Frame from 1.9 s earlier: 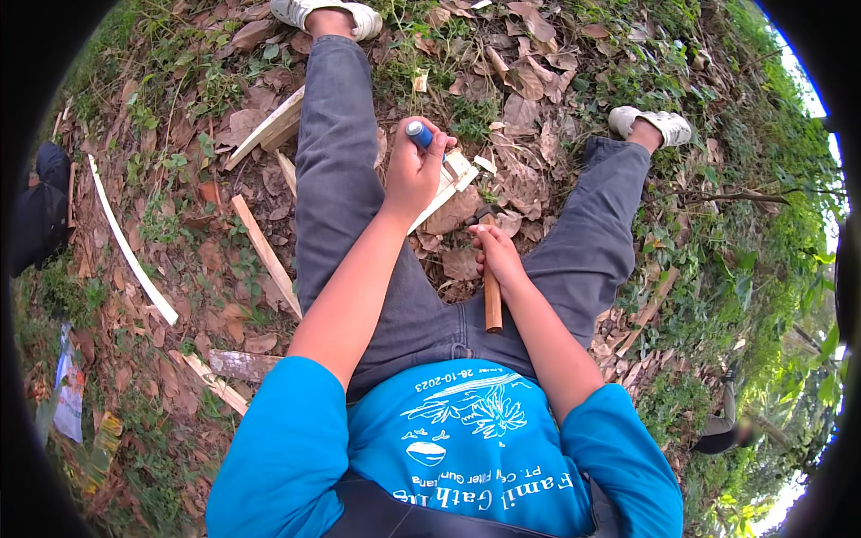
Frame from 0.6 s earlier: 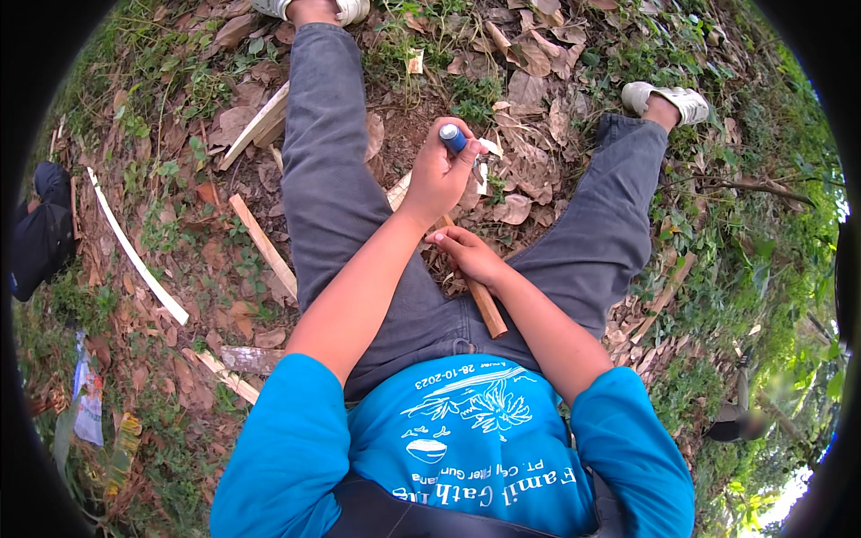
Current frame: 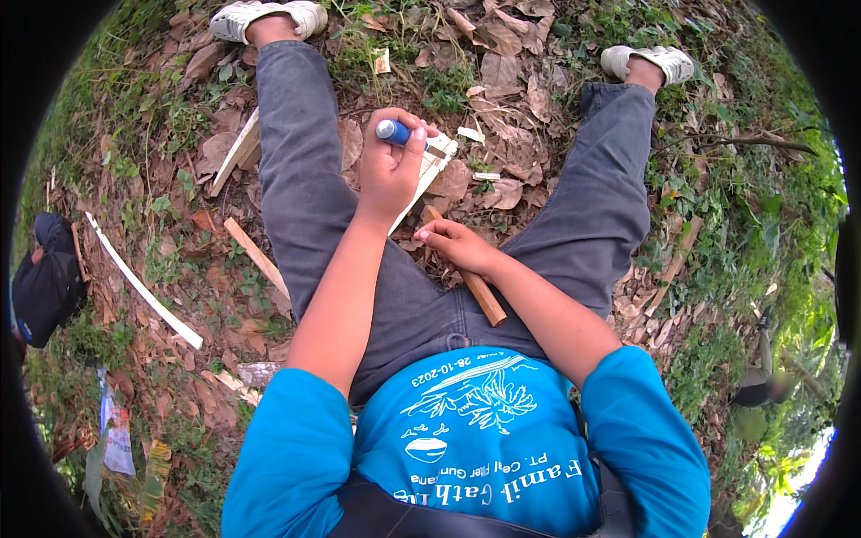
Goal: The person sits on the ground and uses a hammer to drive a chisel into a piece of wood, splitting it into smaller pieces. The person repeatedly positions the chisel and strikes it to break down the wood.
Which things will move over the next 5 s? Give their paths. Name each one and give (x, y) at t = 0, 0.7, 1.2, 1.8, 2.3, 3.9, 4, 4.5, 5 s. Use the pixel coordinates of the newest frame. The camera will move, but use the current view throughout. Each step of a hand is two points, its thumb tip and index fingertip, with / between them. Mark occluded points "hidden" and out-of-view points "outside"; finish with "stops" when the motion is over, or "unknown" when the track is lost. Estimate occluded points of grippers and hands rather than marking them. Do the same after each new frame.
claw hammer with wooden handle: (464, 266) (465, 266) (466, 269) (592, 243) (624, 237) (594, 228) (709, 244) (719, 262) (594, 232)
blue-handled chisel: (408, 139) (417, 139) (431, 131) (456, 138) (485, 143) (462, 136) (471, 142) (472, 148) (481, 149)
left hand: (421, 132)/(414, 123) (434, 137)/(428, 130) (446, 137)/(448, 130) (497, 137)/(472, 146) (518, 157)/(495, 155) (494, 140)/(476, 146) (504, 149)/(483, 153) (509, 162)/(480, 163) (508, 160)/(484, 164)
right hand: (419, 231)/(415, 238) (418, 233)/(417, 240) (420, 238)/(420, 242) (589, 221)/(610, 175) (594, 259)/(615, 198) (578, 234)/(592, 187) (631, 265)/(657, 198) (657, 286)/(686, 202) (577, 232)/(584, 186)

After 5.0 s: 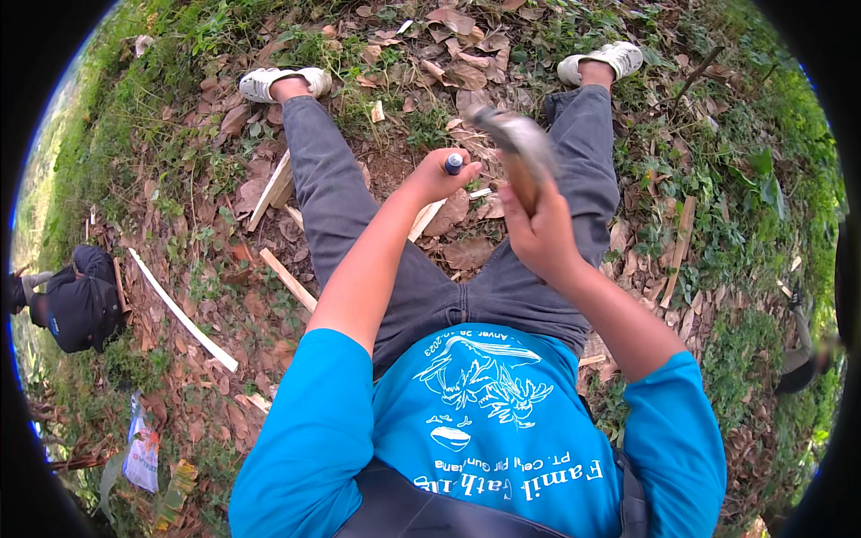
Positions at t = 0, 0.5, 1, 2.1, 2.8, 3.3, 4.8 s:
claw hammer with wooden handle: (527, 188) (513, 191) (588, 114) (498, 214) (492, 214) (486, 214) (486, 216)
blue-handled chisel: (453, 165) (467, 176) (453, 169) (464, 221) (470, 204) stops
pale wood block: (426, 215) (426, 215) (426, 215) (426, 215) (415, 199) (380, 191) (392, 191)
left hand: (477, 170)/(459, 177) (483, 178)/(481, 180) (479, 174)/(465, 181) (474, 225)/(472, 213) (421, 230)/(411, 176) (391, 192)/(369, 157) (422, 203)/(415, 193)
right hand: (510, 189)/(510, 157) (494, 187)/(495, 172) (515, 140)/(511, 129) (464, 206)/(479, 198) (472, 196)/(480, 194) stops

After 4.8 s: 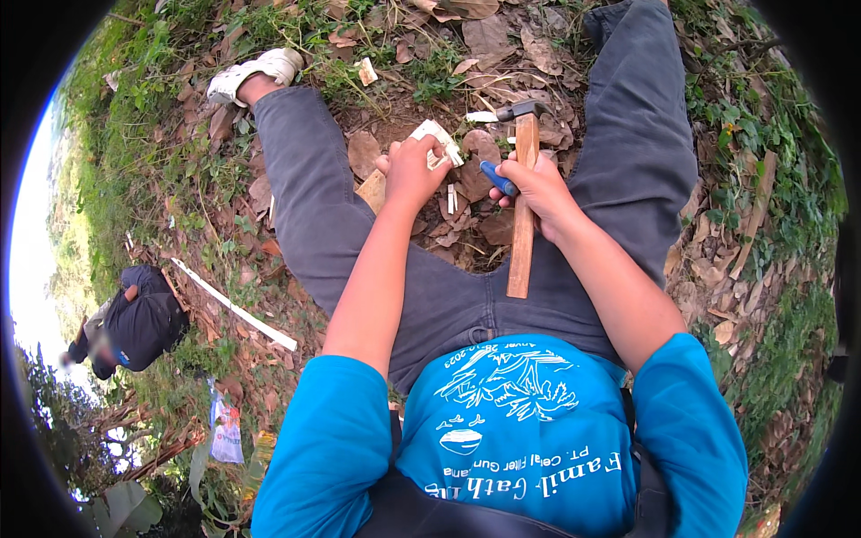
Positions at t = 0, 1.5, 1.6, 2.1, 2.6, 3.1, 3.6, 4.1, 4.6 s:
claw hammer with wooden handle: (525, 195) (528, 192) (525, 196) (529, 193) (524, 186) (505, 209) (525, 153) (515, 159) (548, 143)
blue-handled chisel: (495, 176) (502, 175) (499, 178) (500, 174) (483, 180) (330, 146) (359, 135) (371, 132) (378, 128)
dry brown leaf: (476, 161) (476, 161) (476, 161) (476, 161) (476, 161) (476, 161) (476, 161) (476, 144) (500, 95)
left hand: (449, 167)/(440, 156) (424, 133)/(417, 131) (427, 135)/(420, 132) (438, 150)/(427, 137) (480, 186)/(492, 157) (334, 134)/(333, 129) (375, 130)/(371, 127) (389, 126)/(380, 123) (399, 126)/(386, 123)
right hand: (498, 164)/(507, 161) (502, 162)/(510, 163) (500, 163)/(508, 164) (501, 161)/(512, 160) (473, 174)/(493, 152) (471, 179)/(475, 175) (503, 117)/(515, 103) (492, 155)/(504, 142) (526, 105)/(550, 102)

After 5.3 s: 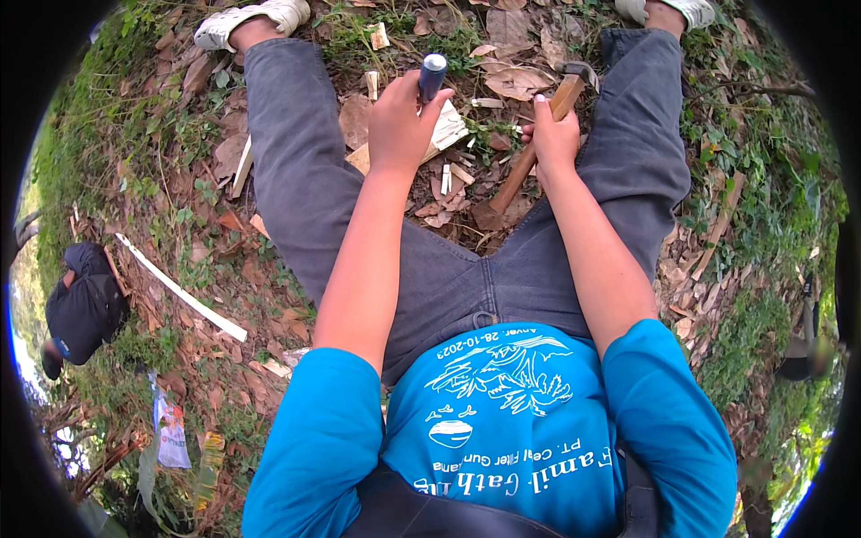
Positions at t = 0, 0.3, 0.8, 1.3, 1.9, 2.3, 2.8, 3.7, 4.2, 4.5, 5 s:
claw hammer with wooden handle: (538, 139) (558, 164) (616, 161) (735, 247) (557, 184) (647, 209) (550, 166) (563, 170) (646, 132) (574, 177) (476, 215)
blue-handled chisel: (428, 89) (447, 98) (454, 92) (454, 95) (464, 102) (454, 91) (447, 82) (468, 84) (443, 98) (456, 108) hidden
left hand: (451, 94)/(428, 88) (466, 101)/(449, 89) (467, 97)/(450, 83) (470, 103)/(454, 94) (473, 106)/(465, 92) (483, 101)/(476, 93) (471, 91)/(457, 84) (484, 95)/(471, 84) (468, 101)/(459, 92) (476, 106)/(467, 97) (445, 119)/(442, 106)
right hand: (537, 96)/(541, 105) (542, 122)/(540, 124) (639, 152)/(648, 98) (734, 238)/(759, 156) (530, 141)/(535, 104) (647, 155)/(621, 148) (543, 117)/(543, 80) (519, 113)/(517, 110) (628, 93)/(600, 88) (539, 119)/(546, 129) (441, 176)/(446, 189)

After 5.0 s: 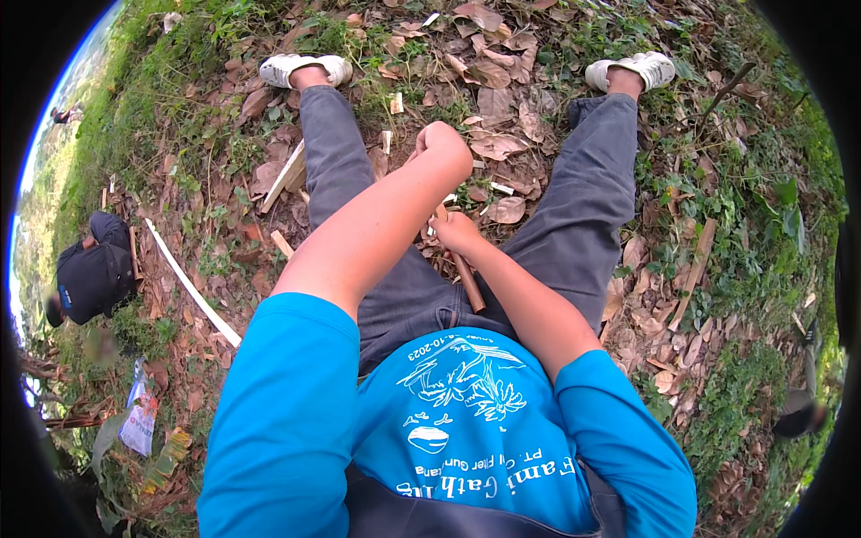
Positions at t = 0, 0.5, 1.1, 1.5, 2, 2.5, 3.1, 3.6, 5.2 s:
claw hammer with wooden handle: (457, 256) (453, 247) (451, 245) (451, 246) (462, 251) (455, 250) (456, 238) (489, 207) (460, 222)
blue-handled chisel: hidden hidden (395, 186) (374, 191) (373, 195) (392, 149) (369, 131) (486, 190) (451, 212)
left hand: (436, 169)/(436, 161) (394, 165)/(397, 164) (382, 203)/(383, 198) (370, 202)/(362, 195) (369, 203)/(363, 195) (397, 143)/(393, 134) (364, 111)/(359, 110) (404, 198)/(379, 159) (441, 221)/(460, 192)
right hand: (431, 219)/(435, 232) (434, 212)/(437, 229) (433, 209)/(435, 230) (434, 208)/(436, 225) (441, 212)/(440, 225) (439, 211)/(439, 226) (437, 188)/(436, 214) (487, 165)/(485, 171) (456, 182)/(452, 195)

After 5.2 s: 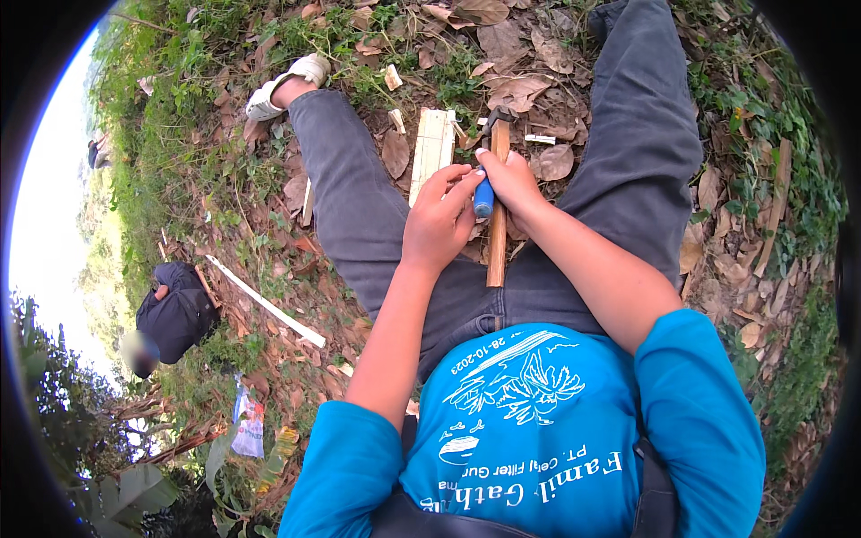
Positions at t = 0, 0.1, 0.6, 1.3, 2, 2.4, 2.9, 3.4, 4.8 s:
claw hammer with wooden handle: (498, 195) (495, 194) (497, 185) (521, 193) (527, 217) (543, 221) (531, 222) (529, 219) (538, 205)
blue-handled chisel: (484, 186) (480, 186) (405, 162) (359, 63) (432, 164) (407, 171) (389, 97) (384, 110) (350, 84)
left hand: (470, 208)/(479, 171) (469, 204)/(476, 171) (386, 154)/(363, 144) (395, 45)/(376, 52) (431, 177)/(399, 145) (408, 173)/(406, 133) (417, 69)/(406, 83) (400, 75)/(403, 97) (363, 51)/(373, 72)
right hand: (479, 151)/(481, 164) (476, 149)/(478, 164) (480, 142)/(482, 159) (517, 145)/(519, 147) (513, 176)/(513, 175) (531, 171)/(529, 171) (519, 166)/(522, 167) (517, 170)/(518, 170) (521, 162)/(523, 163)

